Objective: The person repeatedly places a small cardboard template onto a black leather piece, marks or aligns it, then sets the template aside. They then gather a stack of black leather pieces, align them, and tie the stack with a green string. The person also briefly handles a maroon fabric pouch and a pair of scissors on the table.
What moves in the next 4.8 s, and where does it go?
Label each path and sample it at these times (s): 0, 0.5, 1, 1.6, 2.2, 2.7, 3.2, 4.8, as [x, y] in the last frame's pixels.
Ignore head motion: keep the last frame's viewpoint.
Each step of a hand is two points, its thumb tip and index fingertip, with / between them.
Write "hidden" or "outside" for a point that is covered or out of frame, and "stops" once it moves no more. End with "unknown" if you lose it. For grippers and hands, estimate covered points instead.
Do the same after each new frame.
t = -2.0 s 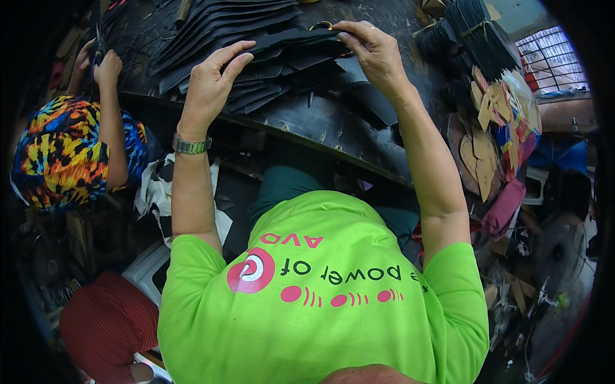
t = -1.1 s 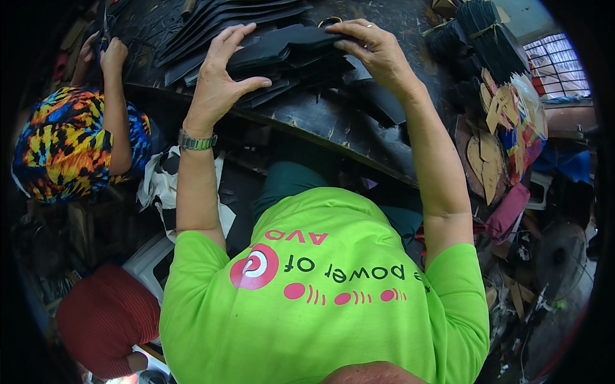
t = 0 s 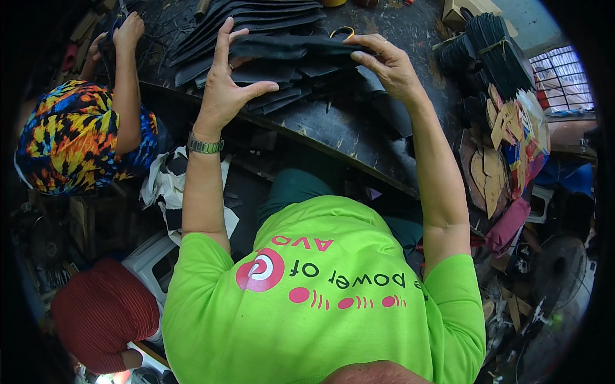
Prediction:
small bunch of black leather pieces: [293, 46] [293, 51] [296, 28] [414, 105] hidden hidden hidden hidden
small bunch of black leather pieces: hidden hidden hidden [316, 60] [312, 50] [297, 52] [302, 47] [441, 65]
left hand: [277, 87]/[233, 19] [277, 71]/[245, 24] [280, 80]/[235, 23] [278, 90]/[276, 72] [274, 73]/[273, 61] [274, 84]/[258, 45] [275, 91]/[237, 38] [264, 96]/[264, 80]
right hand: [350, 57]/[344, 42] [339, 70]/[332, 46] [355, 44]/[356, 28] [435, 149]/[440, 132] [366, 69]/[357, 43] [351, 54]/[341, 43] [350, 58]/[341, 46] [457, 108]/[460, 91]

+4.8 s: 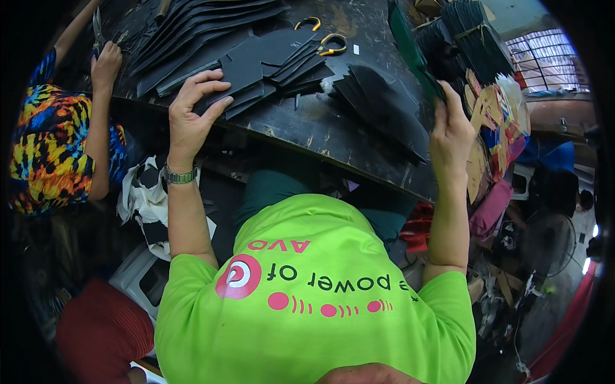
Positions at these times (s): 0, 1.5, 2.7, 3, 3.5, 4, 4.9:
small bunch of black leather pieces: [264, 56] [247, 51] [260, 26] [259, 57] [260, 37] [393, 95] hidden
left hand: [227, 100]/[225, 84] [207, 74]/[209, 64] [235, 94]/[210, 51] [233, 92]/[199, 47] [230, 68]/[200, 33] [245, 118]/[225, 69] [240, 104]/[231, 71]
right hand: [433, 97]/[435, 78] [303, 55]/[273, 34] [316, 44]/[310, 30] [302, 64]/[297, 48] [298, 49]/[289, 31] [416, 130]/[417, 102] [287, 87]/[271, 52]

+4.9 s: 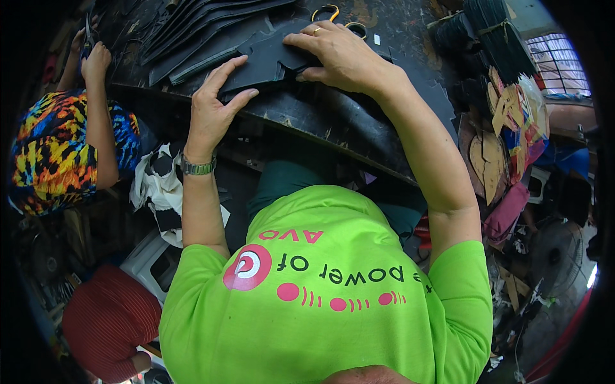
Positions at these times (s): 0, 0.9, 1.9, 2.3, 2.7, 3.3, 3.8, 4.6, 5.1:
small bunch of black leather pieces: [271, 58] [285, 60] [294, 18] [284, 42] [307, 16] [314, 18] [284, 44] [419, 91] hidden
red-backed black leather pieces: hidden hidden hidden hidden [278, 63] [281, 62] [287, 61] [298, 60] [308, 53]
left hand: [254, 92]/[244, 58] [271, 94]/[257, 50] [272, 92]/[251, 43] [269, 92]/[263, 68] [268, 94]/[261, 70] [265, 95]/[258, 68] [265, 93]/[258, 60] [265, 93]/[261, 71] [279, 88]/[281, 52]
right hand: [304, 76]/[287, 38] [313, 76]/[301, 37] [322, 35]/[317, 29] [315, 56]/[311, 36] [325, 29]/[325, 33] [329, 24]/[323, 26] [312, 54]/[310, 30] [422, 135]/[439, 105] [364, 140]/[367, 113]

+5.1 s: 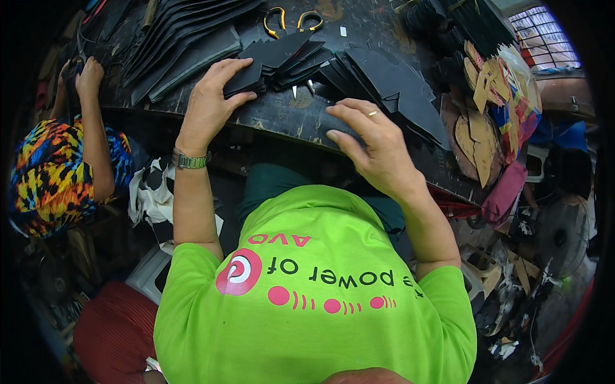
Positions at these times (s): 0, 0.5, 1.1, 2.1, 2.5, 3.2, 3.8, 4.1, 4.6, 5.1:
red-backed black leather pieces: [274, 56] [259, 50] [255, 49] [256, 56] [259, 55] [375, 122] [400, 95] hidden hidden hidden
thick stack of black leather pieces: [389, 86] [389, 86] [389, 86] [389, 86] [389, 86] [389, 86] [389, 86] [408, 100] [402, 104] [419, 106]
left hand: [250, 94]/[248, 58] [239, 84]/[237, 61] [238, 80]/[237, 58] [241, 88]/[238, 59] [236, 87]/[236, 62] [305, 120]/[336, 103] [376, 98]/[386, 51] [363, 113]/[382, 51] [355, 117]/[377, 57] [367, 123]/[395, 56]
right hand: [335, 134]/[334, 106] [311, 106]/[309, 85] [312, 101]/[309, 84] [311, 101]/[306, 87] [311, 102]/[304, 88] [428, 117]/[386, 104] [415, 111]/[438, 89] [406, 125]/[420, 98] [396, 142]/[421, 98] [404, 149]/[447, 87]

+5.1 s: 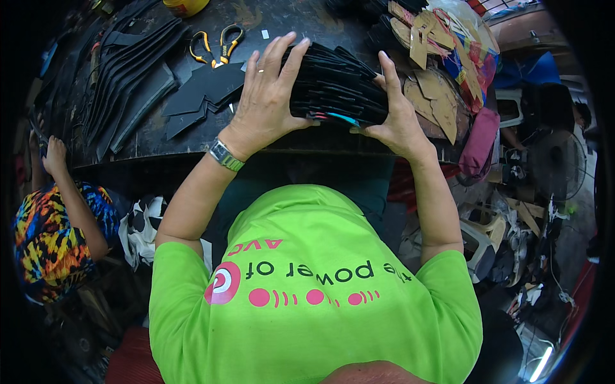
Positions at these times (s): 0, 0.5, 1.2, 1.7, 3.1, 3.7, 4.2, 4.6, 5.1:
thick stack of black leather pieces: [334, 84] [332, 85] [329, 85] [312, 85] [308, 81] [332, 78] [330, 78] [328, 85] [323, 83]
left hand: [310, 116]/[311, 42] [313, 112]/[315, 46] [312, 107]/[308, 39] [206, 112]/[174, 92] [296, 107]/[294, 42] [315, 112]/[311, 36] [320, 118]/[312, 38] [316, 118]/[318, 43] [306, 125]/[318, 45]
right hand: [355, 129]/[380, 54] [341, 120]/[358, 57] [342, 112]/[343, 48] [341, 108]/[343, 53] [320, 130]/[344, 48] [329, 115]/[362, 39] [319, 120]/[349, 43] [316, 123]/[345, 43] [322, 116]/[334, 52]

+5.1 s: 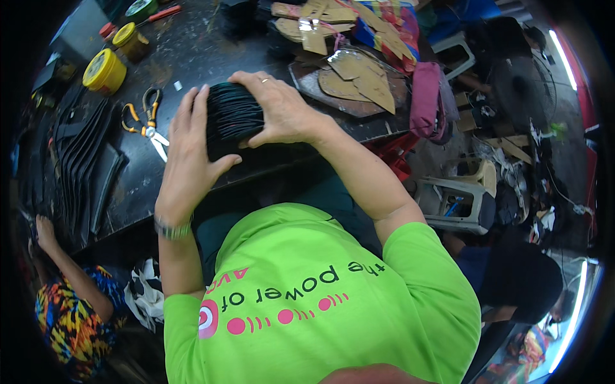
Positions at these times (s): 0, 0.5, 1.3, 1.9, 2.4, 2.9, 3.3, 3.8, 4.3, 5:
thick stack of black leather pieces: [234, 112] [219, 124] [239, 115] [253, 113] [206, 83] [221, 108] [248, 109] [218, 115] [177, 128] [178, 134]
green string: hidden hidden hidden [400, 59] [372, 63] [304, 78] [350, 123] [322, 116] [311, 114] [248, 109]
left hand: [233, 156]/[210, 83] [352, 293]/[425, 266] [243, 144]/[222, 71] [237, 141]/[221, 84] [182, 107]/[196, 107] [184, 142]/[217, 118] [211, 137]/[237, 127] [180, 148]/[207, 120] [143, 169]/[166, 139] [147, 166]/[176, 136]
right hand: [249, 141]/[235, 78] [244, 144]/[230, 81] [236, 167]/[241, 64] [400, 64]/[399, 61] [387, 73]/[386, 67] [300, 105]/[295, 98] [284, 129]/[271, 119] [381, 127]/[378, 108] [421, 111]/[411, 90] [260, 114]/[254, 119]

